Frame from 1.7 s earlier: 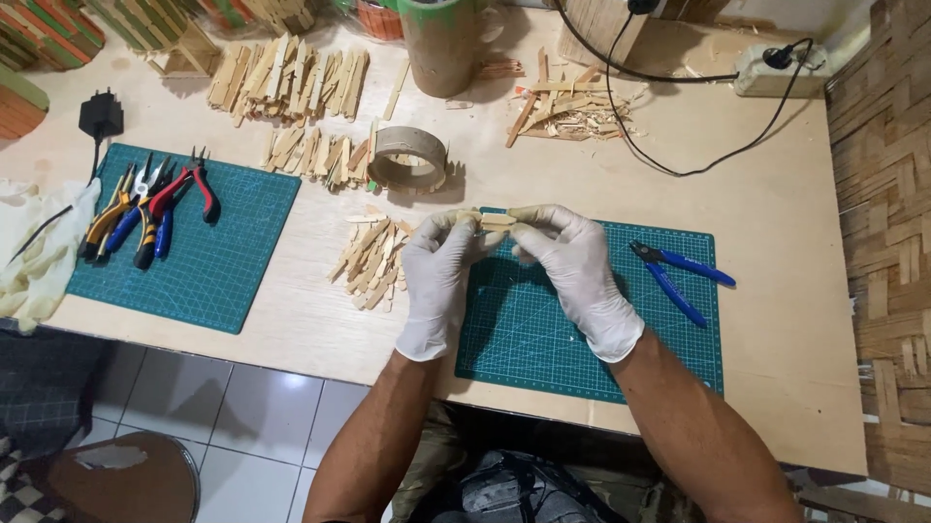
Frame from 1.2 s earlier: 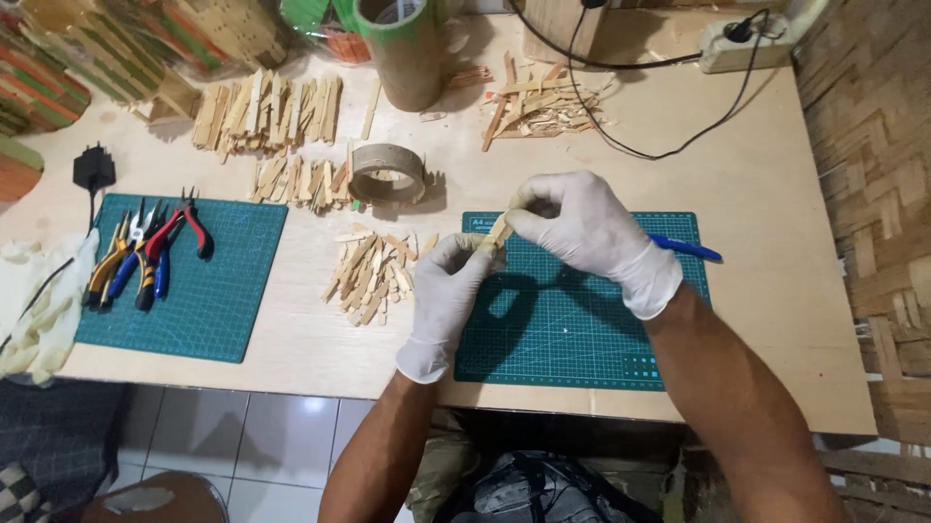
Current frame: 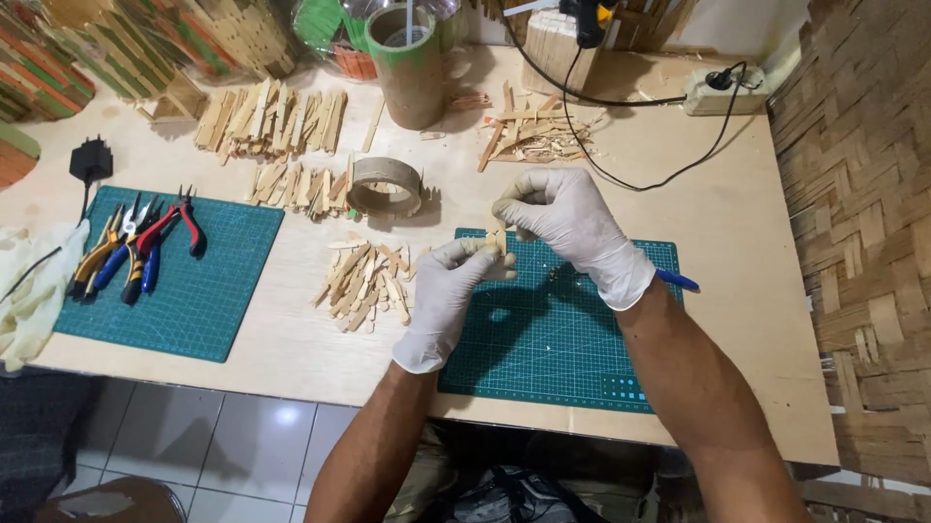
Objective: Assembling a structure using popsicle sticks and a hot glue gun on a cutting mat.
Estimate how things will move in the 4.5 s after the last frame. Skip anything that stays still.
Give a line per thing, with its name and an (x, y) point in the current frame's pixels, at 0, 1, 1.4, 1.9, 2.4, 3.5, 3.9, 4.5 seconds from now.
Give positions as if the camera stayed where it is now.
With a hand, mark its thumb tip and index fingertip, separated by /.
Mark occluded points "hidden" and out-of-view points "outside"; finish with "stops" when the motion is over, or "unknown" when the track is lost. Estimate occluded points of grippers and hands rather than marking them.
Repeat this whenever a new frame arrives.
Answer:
pair of trimmed popsicle sticks: (496, 235) (465, 218) (468, 224) (466, 220) (472, 230) (507, 250) (511, 262) (488, 290)
left hand: (506, 245)/(502, 247) (482, 227)/(477, 228) (483, 238)/(478, 234) (493, 238)/(485, 235) (484, 247)/(480, 247) (521, 271)/(518, 265) (520, 277)/(521, 272) (490, 339)/(477, 294)
right hand: (488, 207)/(498, 203) (461, 231)/(466, 222) (459, 230)/(468, 230) (468, 230)/(471, 233) (483, 202)/(484, 202) (494, 232)/(494, 217) (504, 240)/(499, 232) (477, 284)/(480, 289)

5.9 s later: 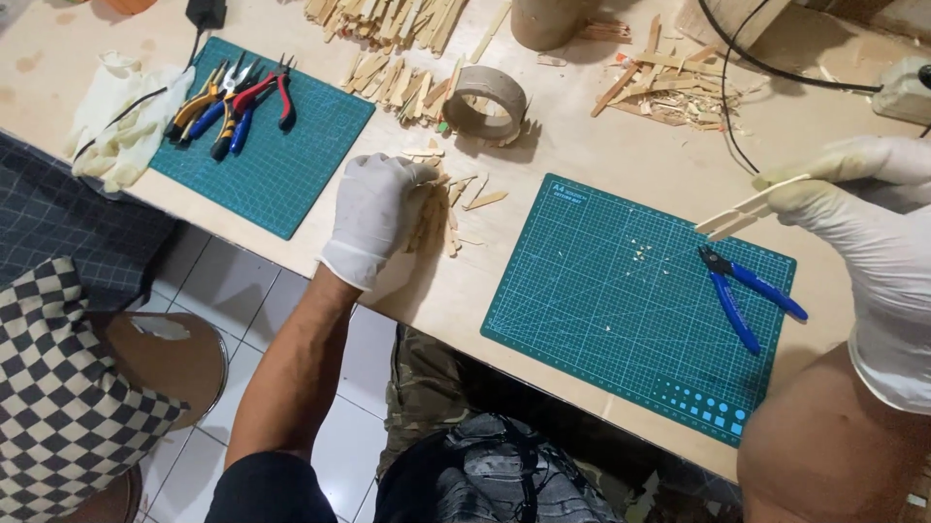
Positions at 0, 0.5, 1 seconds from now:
pair of trimmed popsicle sticks: (751, 209) (778, 211) (822, 201)
left hand: (435, 182)/(434, 177) (440, 238)/(434, 242) (444, 273)/(428, 277)
right hand: (768, 180)/(777, 171) (797, 190)/(805, 184) (836, 199)/(840, 186)

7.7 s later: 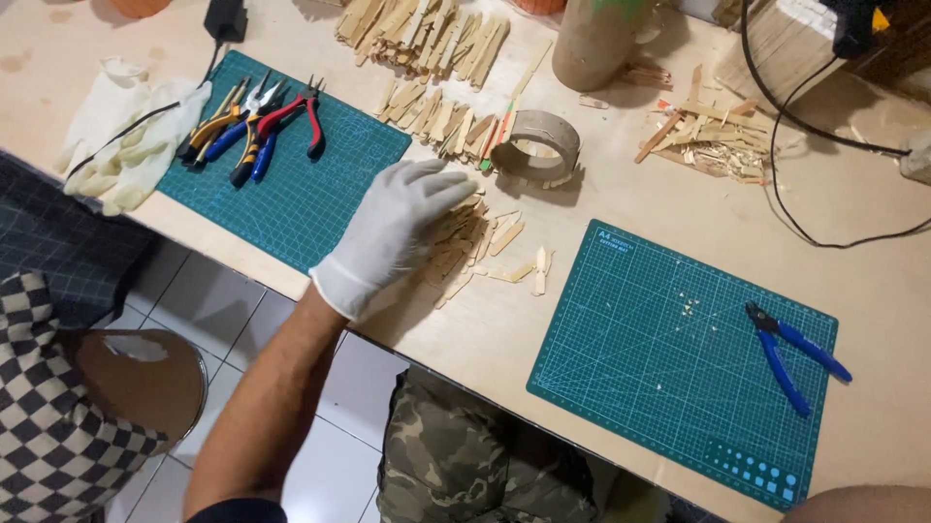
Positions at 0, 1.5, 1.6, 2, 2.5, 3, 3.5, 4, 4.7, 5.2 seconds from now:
pair of trimmed popsicle sticks: hidden hidden outside (809, 253) (743, 244) (726, 236) (744, 305) (746, 322) (734, 260) (724, 256)
left hand: (459, 211)/(477, 186) (393, 227)/(401, 203) (391, 229)/(400, 210) (639, 283)/(634, 238) (752, 269)/(740, 255) (698, 257)/(705, 264) (703, 322)/(726, 335) (723, 333)/(722, 348) (732, 285)/(727, 273) (727, 274)/(716, 278)

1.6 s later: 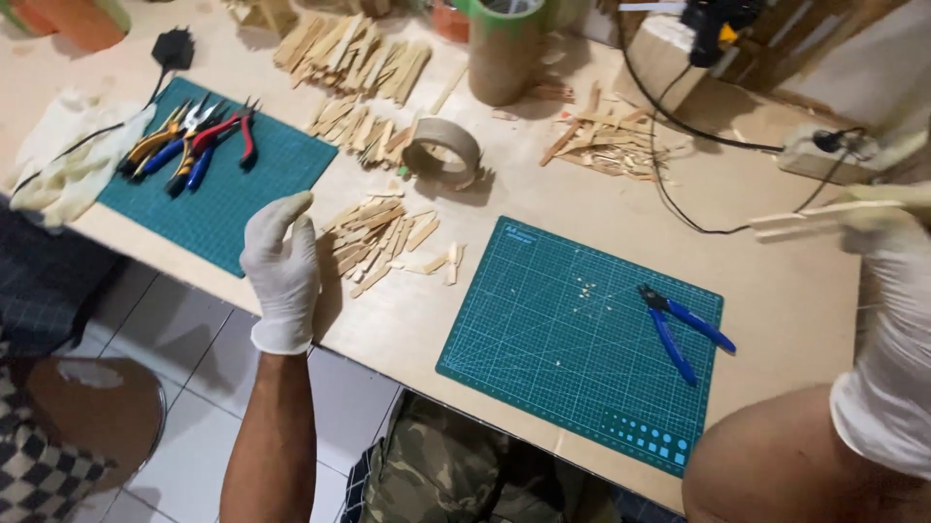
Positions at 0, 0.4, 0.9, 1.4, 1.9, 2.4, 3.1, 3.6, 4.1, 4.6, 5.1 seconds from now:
pair of trimmed popsicle sticks: (818, 221) (629, 212) (600, 217) (580, 208) (590, 263) (586, 275) (595, 231) (585, 228) (582, 228) (583, 229) (568, 218)
left hand: (303, 219)/(308, 200) (507, 251)/(506, 214) (608, 237)/(604, 228) (566, 231)/(572, 237) (568, 284)/(584, 293) (572, 287)/(572, 301) (597, 254)/(598, 246) (589, 244)/(586, 249) (588, 244)/(586, 243) (585, 250)/(586, 243) (583, 232)/(576, 241)
right hand: (855, 207)/(860, 207) (633, 192)/(634, 180) (599, 188)/(614, 179) (591, 199)/(592, 168) (591, 254)/(598, 232) (604, 263)/(604, 248) (596, 211)/(604, 191) (574, 195)/(595, 167) (576, 191)/(597, 167) (576, 193)/(596, 171) (687, 87)/(693, 82)

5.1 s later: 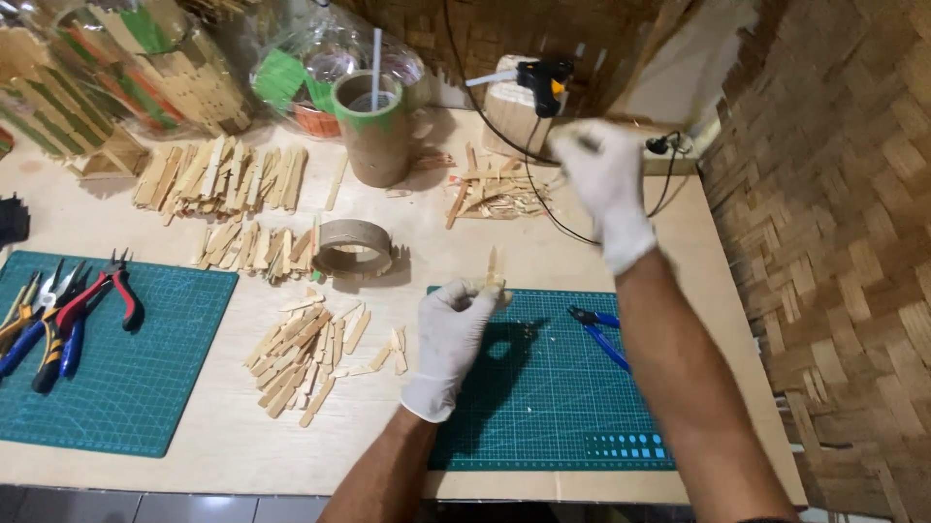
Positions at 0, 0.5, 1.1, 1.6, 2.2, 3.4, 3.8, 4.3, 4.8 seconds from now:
pair of trimmed popsicle sticks: (495, 276) (487, 270) (473, 263) (468, 263) (481, 266) (485, 268) stops
black hot glue gun: (544, 81) (541, 71) (628, 134) (550, 269) (539, 294) (540, 289) (547, 292) (548, 290) (536, 295)
left hand: (512, 285)/(509, 294) (489, 280)/(494, 280) (485, 270)/(486, 275) (483, 273)/(480, 272) (495, 278)/(491, 278) (496, 286)/(494, 284) (496, 289)/(495, 283) (494, 289)/(496, 286) (497, 295)/(501, 289)
right hand: (550, 141)/(553, 136) (523, 107)/(563, 91) (585, 182)/(602, 141) (524, 284)/(536, 280) (524, 298)/(536, 301) (527, 294)/(538, 300) (531, 294)/(545, 301) (533, 292)/(547, 299) (523, 297)/(536, 302)

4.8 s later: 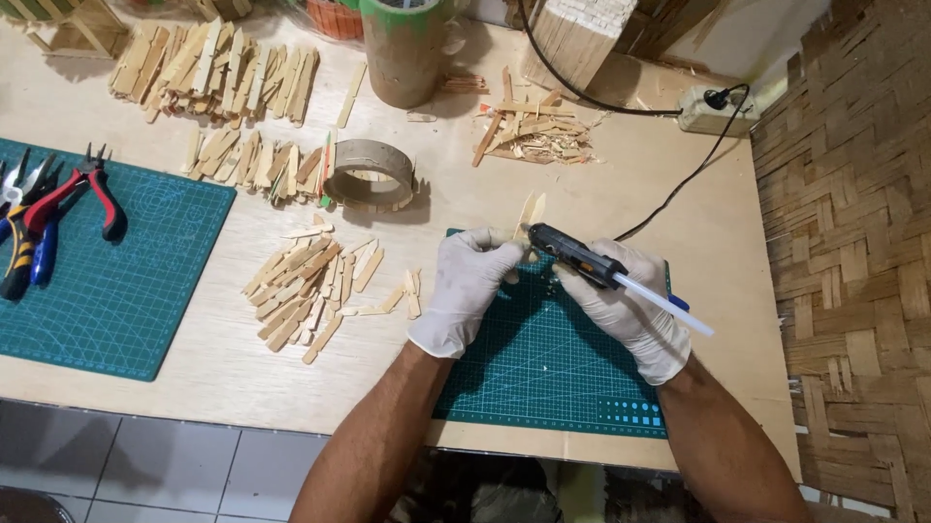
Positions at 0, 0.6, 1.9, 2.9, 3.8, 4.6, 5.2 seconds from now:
pair of trimmed popsicle sticks: (528, 222) (532, 224) (516, 208) (485, 195) (484, 193) (539, 221) (533, 210)
black hot glue gun: (576, 256) (581, 256) (578, 242) (626, 122) outside (618, 8) (618, 8)
left hand: (531, 250)/(534, 244) (533, 251)/(535, 245) (522, 237)/(522, 231) (497, 212)/(497, 208) (495, 206)/(500, 208) (498, 221)/(511, 217) (487, 217)/(503, 211)
right hand: (559, 256)/(574, 263) (570, 262)/(585, 272) (577, 262)/(582, 258) (609, 158)/(624, 143) outside (558, 206)/(565, 208) (558, 196)/(560, 203)

